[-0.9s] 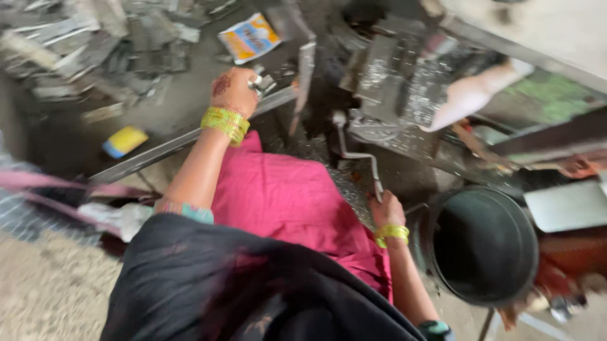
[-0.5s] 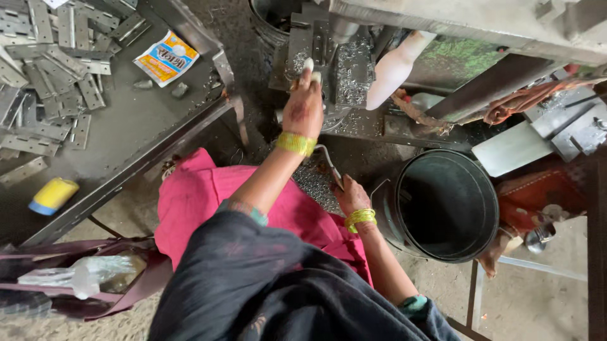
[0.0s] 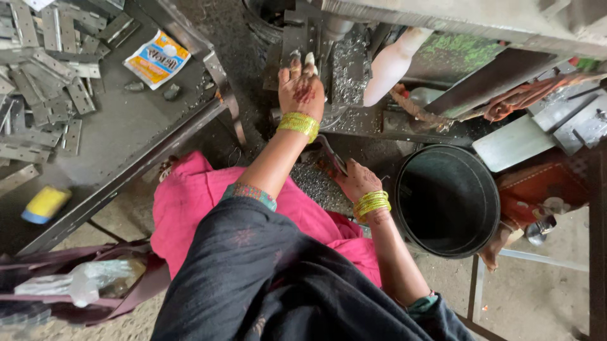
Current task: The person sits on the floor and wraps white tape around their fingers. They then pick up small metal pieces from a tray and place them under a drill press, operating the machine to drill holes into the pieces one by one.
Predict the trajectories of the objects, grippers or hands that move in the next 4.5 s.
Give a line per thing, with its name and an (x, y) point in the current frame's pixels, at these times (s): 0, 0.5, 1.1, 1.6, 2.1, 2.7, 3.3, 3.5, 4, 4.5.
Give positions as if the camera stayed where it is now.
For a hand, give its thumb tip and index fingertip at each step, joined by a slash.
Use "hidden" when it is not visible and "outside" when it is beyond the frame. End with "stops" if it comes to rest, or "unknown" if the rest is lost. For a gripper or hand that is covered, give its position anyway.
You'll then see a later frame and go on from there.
small metal hinge piece: (309, 55) (308, 52) (305, 50) (304, 47) (302, 37) hidden hidden hidden hidden hidden
left hand: (309, 83)/(309, 71) (313, 83)/(308, 69) (311, 72)/(309, 62) (308, 77)/(308, 67) (311, 68)/(308, 52) (336, 82)/(342, 70) (311, 109)/(313, 100) (325, 118)/(324, 107) (316, 88)/(311, 77) (289, 53)/(293, 37)
right hand: (333, 177)/(347, 174) (330, 181)/(342, 183) (331, 182)/(343, 181) (332, 180)/(344, 180) (335, 171)/(348, 168) (341, 153)/(348, 143) (338, 154)/(345, 149) (340, 154)/(345, 146) (342, 159)/(348, 147) (333, 178)/(344, 176)

